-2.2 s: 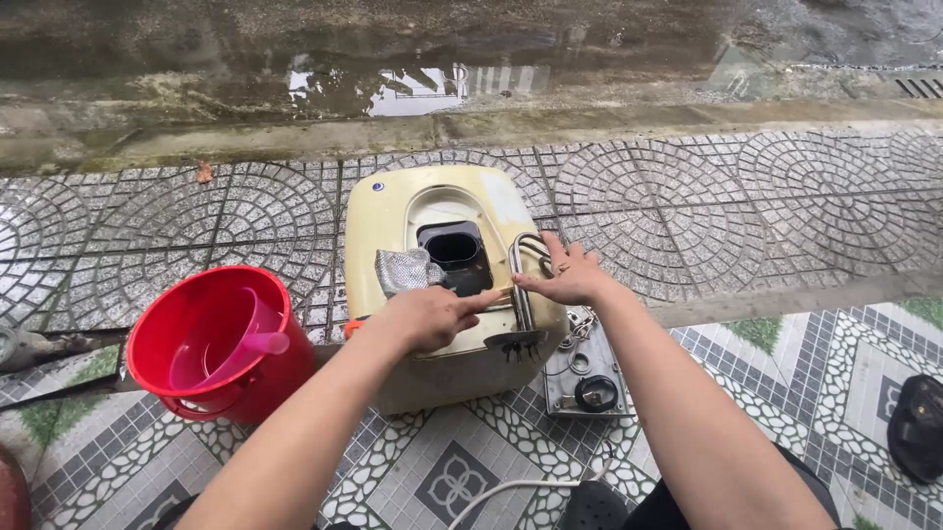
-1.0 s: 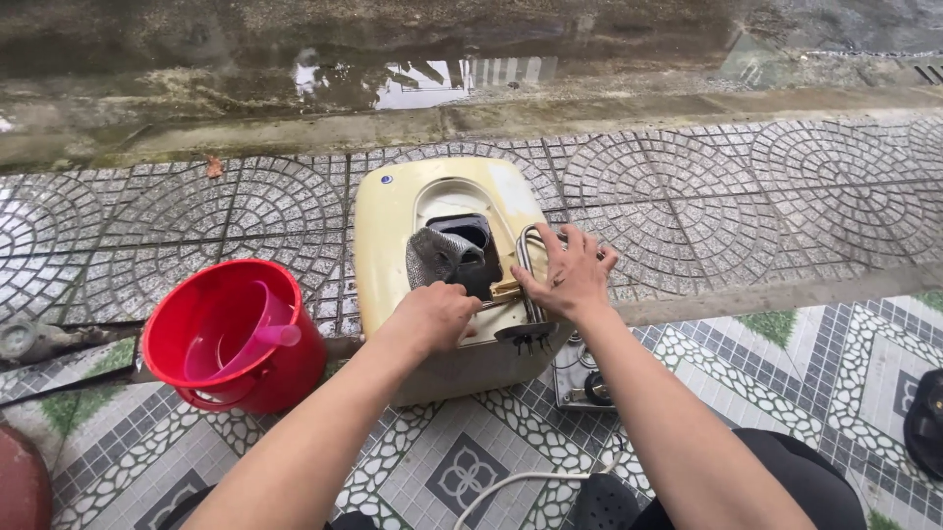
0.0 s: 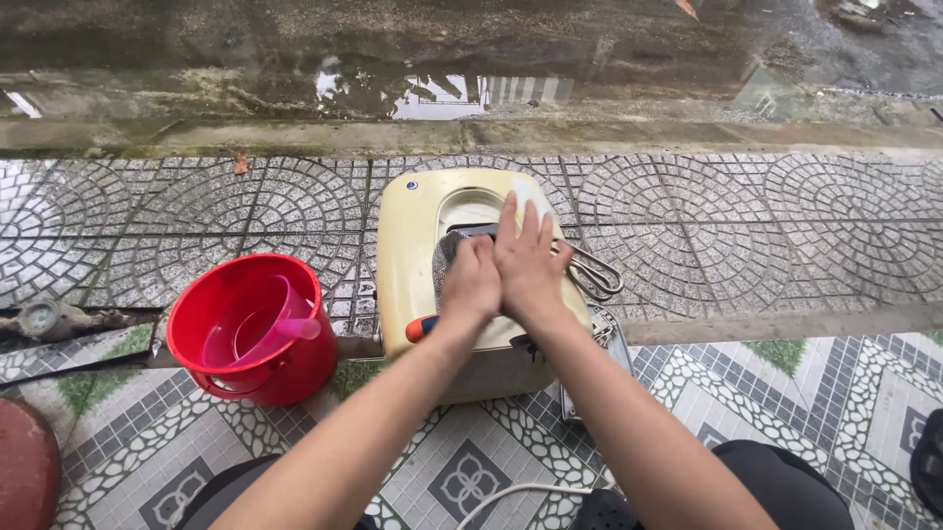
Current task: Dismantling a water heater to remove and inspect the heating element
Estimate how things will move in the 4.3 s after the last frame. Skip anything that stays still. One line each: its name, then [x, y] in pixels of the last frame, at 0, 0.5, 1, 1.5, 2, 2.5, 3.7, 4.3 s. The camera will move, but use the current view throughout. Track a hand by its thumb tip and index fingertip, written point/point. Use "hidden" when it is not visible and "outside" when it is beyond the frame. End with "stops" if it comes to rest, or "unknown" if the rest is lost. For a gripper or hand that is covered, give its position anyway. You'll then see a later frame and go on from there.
metal heating element: [578, 280] [578, 280] [578, 280] [557, 292] [561, 294] [572, 291] stops
orange and blue screwdriver: [442, 324] [442, 324] [442, 324] [442, 324] [442, 324] [481, 315] [484, 316] [494, 325]
silver mesh scrubbing cloth: [448, 259] [459, 262] [467, 263] [412, 218] [422, 245] [423, 259] stops
left hand: [481, 236]/[487, 244] [472, 186]/[439, 204] [466, 264]/[452, 224] [392, 201]/[406, 205] [401, 210]/[393, 212] [479, 320]/[494, 298] [479, 327]/[493, 314] [492, 327]/[505, 322]
right hand: [490, 248]/[510, 198] [487, 284]/[499, 218] [580, 258]/[616, 212] [601, 283]/[619, 252] [592, 286]/[604, 261] [579, 275]/[594, 247] [572, 268]/[583, 266] [571, 266]/[583, 264]

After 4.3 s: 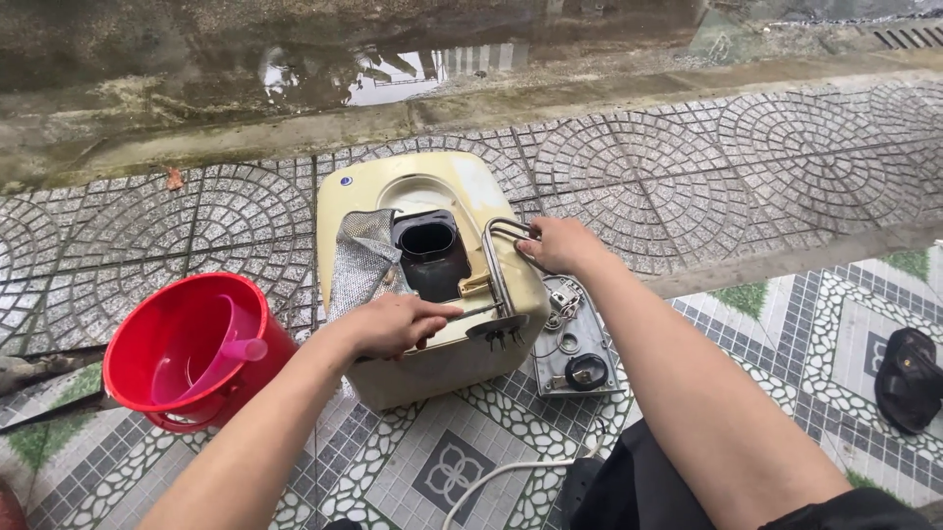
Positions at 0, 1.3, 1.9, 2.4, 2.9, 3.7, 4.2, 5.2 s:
metal heating element: [501, 275] [487, 282] [484, 287] [479, 289] [473, 281] [479, 313] [201, 311] [131, 285]
orange and blue screwdriver: [438, 319] [417, 306] [421, 315] [414, 326] stops
pink plastic water scoop: [205, 350] [205, 350] [205, 350] [191, 353] [213, 349] [150, 338] [48, 325] outside
left hand: [438, 321]/[454, 313] [446, 312]/[429, 266] [440, 348]/[435, 307] [218, 308]/[224, 341] [220, 344]/[224, 366] [117, 366]/[122, 371] [59, 384]/[41, 357] [53, 363]/[68, 331]
right hand: [518, 245]/[533, 241] [522, 243]/[535, 240] [526, 246]/[538, 243] [524, 247]/[536, 247] [521, 241]/[535, 240] [543, 270]/[554, 255] [350, 255]/[377, 230] [269, 264]/[314, 245]

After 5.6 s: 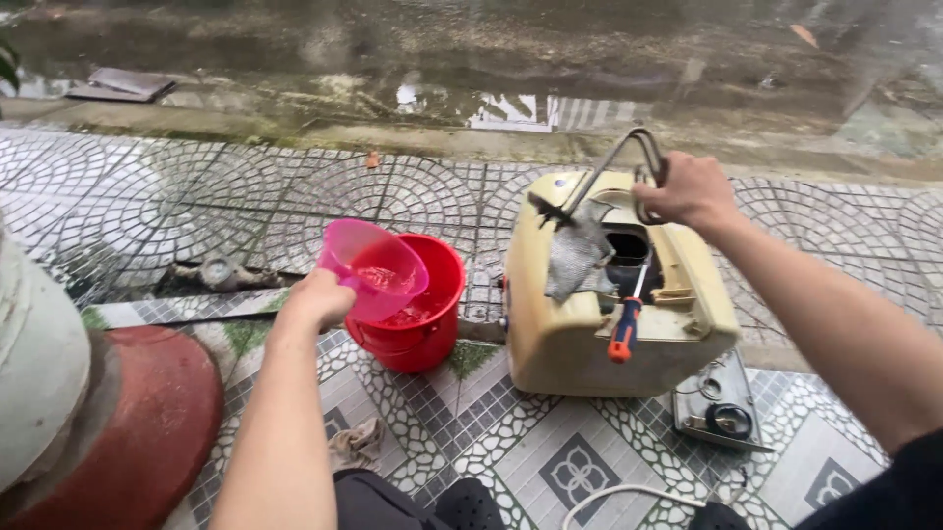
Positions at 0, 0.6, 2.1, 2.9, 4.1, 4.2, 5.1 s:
metal heating element: [601, 168] [694, 293] [657, 304] [655, 302] [729, 341] [727, 337] [685, 300]
orange and blue screwdriver: [631, 309] [631, 309] [609, 310] [618, 342] [530, 228] [534, 227] [547, 232]
silver mesh scrubbing cloth: [576, 250] [576, 250] [576, 250] [576, 250] [533, 229] stops
pink plastic water scoop: [373, 269] [397, 298] stops
left hand: [344, 300]/[339, 299] [504, 279]/[492, 282] [590, 322]/[600, 305] [603, 340]/[634, 331] [533, 245]/[512, 234] [535, 243]/[512, 232] [556, 258]/[523, 232]
right hand: [634, 190]/[657, 190] [732, 291]/[745, 285] [690, 285]/[692, 263] [686, 286]/[690, 262] [742, 304]/[728, 285] [738, 302]/[728, 290] [699, 276]/[699, 255]

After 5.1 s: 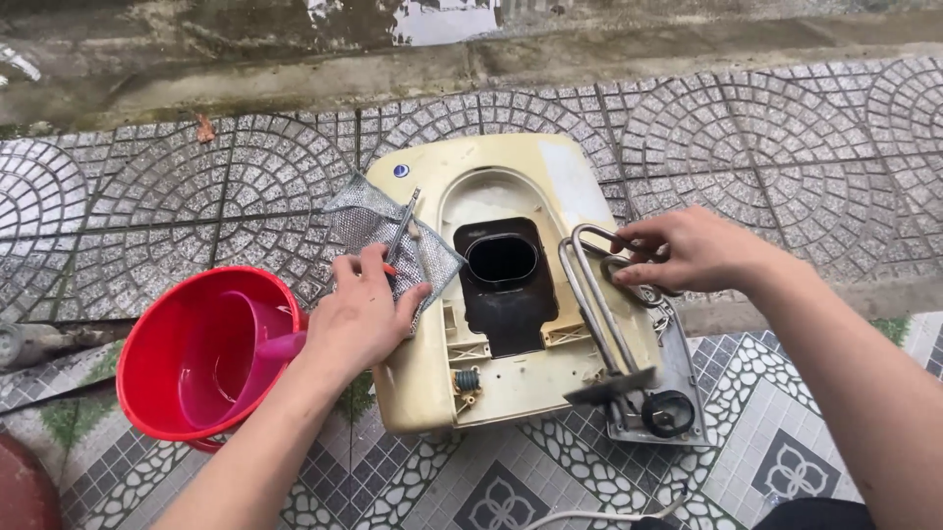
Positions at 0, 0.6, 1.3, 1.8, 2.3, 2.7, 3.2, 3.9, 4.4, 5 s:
metal heating element: [601, 312] [581, 313] [584, 309] [606, 327] [603, 318] [602, 317] [590, 314] [573, 307] stops
orange and blue screwdriver: [390, 261] [417, 310] [396, 298] [403, 265] [411, 244] [418, 268] [419, 269] [463, 171] [491, 204] [490, 224]
silver mesh scrubbing cloth: [386, 243] [404, 334] [401, 318] [408, 244] [420, 219] [431, 237] [492, 284] [619, 373] stops
left hand: [421, 285]/[376, 250] [439, 340]/[404, 323] [416, 310]/[389, 306] [416, 284]/[384, 253] [424, 278]/[398, 253] [433, 297]/[406, 270] [450, 305]/[418, 259] [471, 170]/[461, 186] [488, 227]/[479, 236] [493, 229]/[484, 237]
right hand: [614, 283]/[618, 241] [618, 290]/[624, 265] [624, 286]/[634, 262] [620, 288]/[620, 256] stops

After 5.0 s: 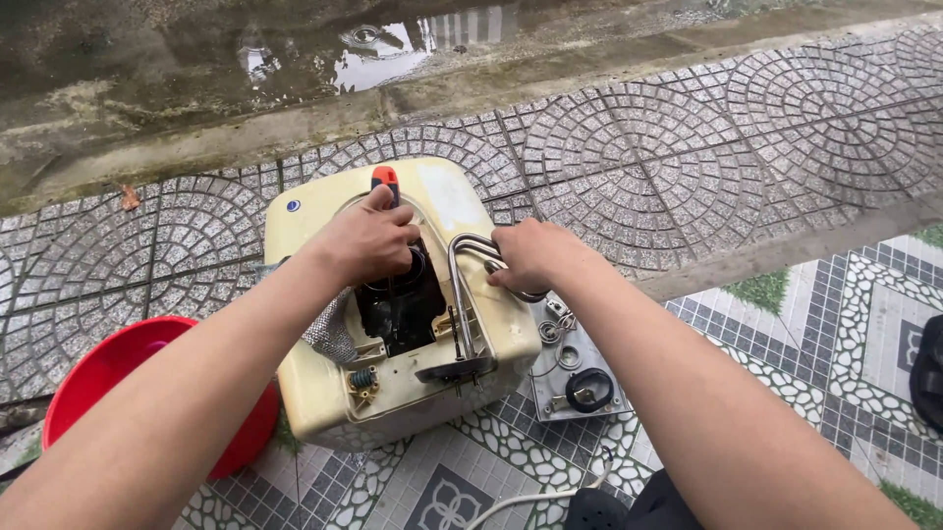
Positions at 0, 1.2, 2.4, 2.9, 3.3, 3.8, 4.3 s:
orange and blue screwdriver: [387, 240] [368, 268] [351, 277] [358, 260] [367, 264] [330, 252] [385, 276]
left hand: [390, 244]/[384, 252] [377, 278]/[385, 278] [351, 285]/[373, 291] [375, 265]/[366, 286] [379, 264]/[371, 286] [334, 265]/[328, 266] [400, 275]/[397, 285]

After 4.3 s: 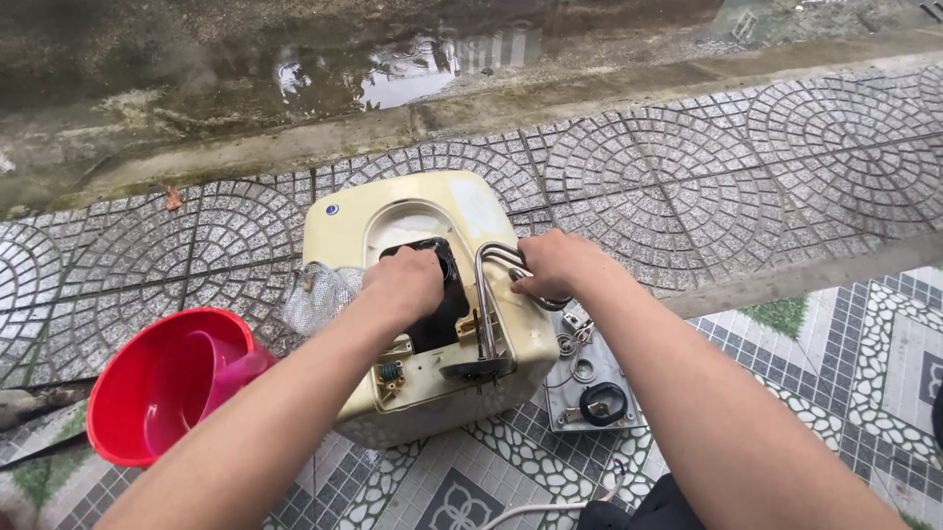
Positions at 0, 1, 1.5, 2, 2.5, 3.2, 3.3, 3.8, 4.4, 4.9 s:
orange and blue screwdriver: [410, 277] [424, 304] [453, 322] [365, 369] [381, 378] [366, 367] [346, 403] [286, 457] outside outside
left hand: [424, 276]/[420, 286] [402, 298]/[406, 290] [417, 320]/[424, 311] [384, 385]/[385, 363] [388, 394]/[401, 381] [358, 385]/[394, 345] [328, 409]/[385, 369] [282, 442]/[315, 458] outside [143, 528]/outside
right hand: [514, 289]/[529, 268] [519, 298]/[538, 275] [522, 304]/[540, 283] [511, 303]/[530, 280] [505, 299]/[524, 279] [501, 288]/[518, 267] [500, 290]/[519, 266] [495, 277]/[526, 265] [511, 289]/[530, 272] [514, 286]/[530, 268]

